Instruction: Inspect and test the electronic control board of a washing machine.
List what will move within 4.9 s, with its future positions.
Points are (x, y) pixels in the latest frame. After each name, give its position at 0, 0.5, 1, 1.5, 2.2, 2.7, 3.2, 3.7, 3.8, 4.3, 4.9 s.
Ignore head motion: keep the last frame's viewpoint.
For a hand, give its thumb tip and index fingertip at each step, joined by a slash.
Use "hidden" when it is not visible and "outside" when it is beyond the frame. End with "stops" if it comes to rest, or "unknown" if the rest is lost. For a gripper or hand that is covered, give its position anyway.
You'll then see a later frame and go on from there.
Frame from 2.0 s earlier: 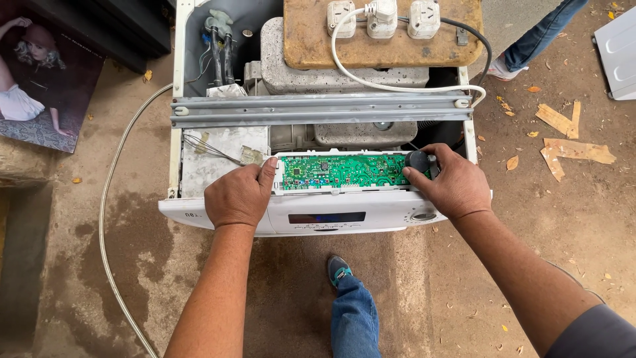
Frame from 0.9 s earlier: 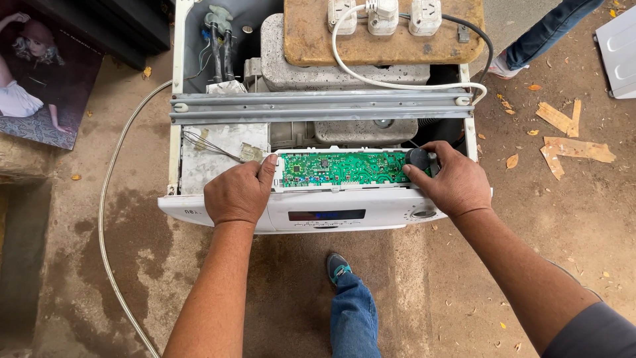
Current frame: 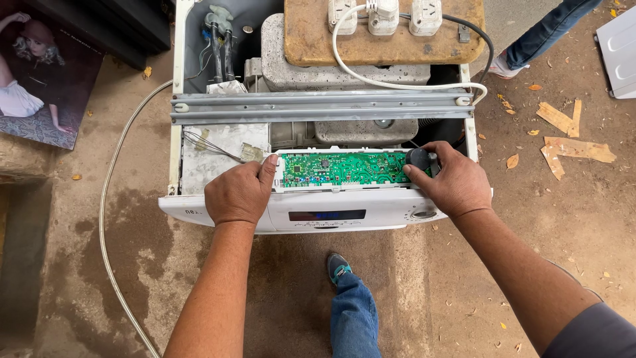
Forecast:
right hand: (409, 171)/(426, 154) (408, 171)/(426, 154) (408, 172)/(426, 155) (408, 171)/(426, 154) (405, 172)/(422, 154) (403, 173)/(420, 156) (405, 171)/(422, 155) (429, 162)/(420, 152) stops

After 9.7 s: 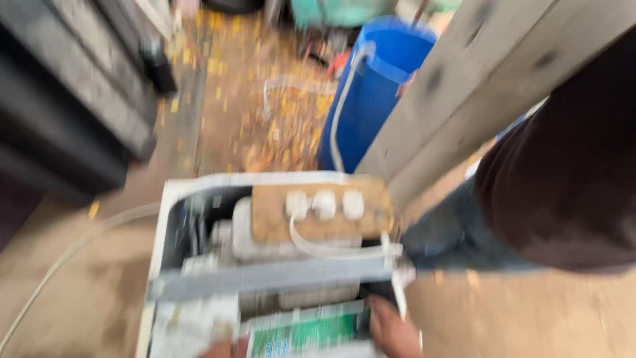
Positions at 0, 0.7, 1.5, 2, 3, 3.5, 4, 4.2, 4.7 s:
right hand: (369, 312)/(363, 299) (378, 326)/(375, 313) (375, 322)/(375, 312) (365, 332)/(372, 308) (363, 331)/(370, 306) (361, 335)/(373, 305) (355, 327)/(366, 300) (355, 327)/(369, 301) (358, 324)/(373, 303)

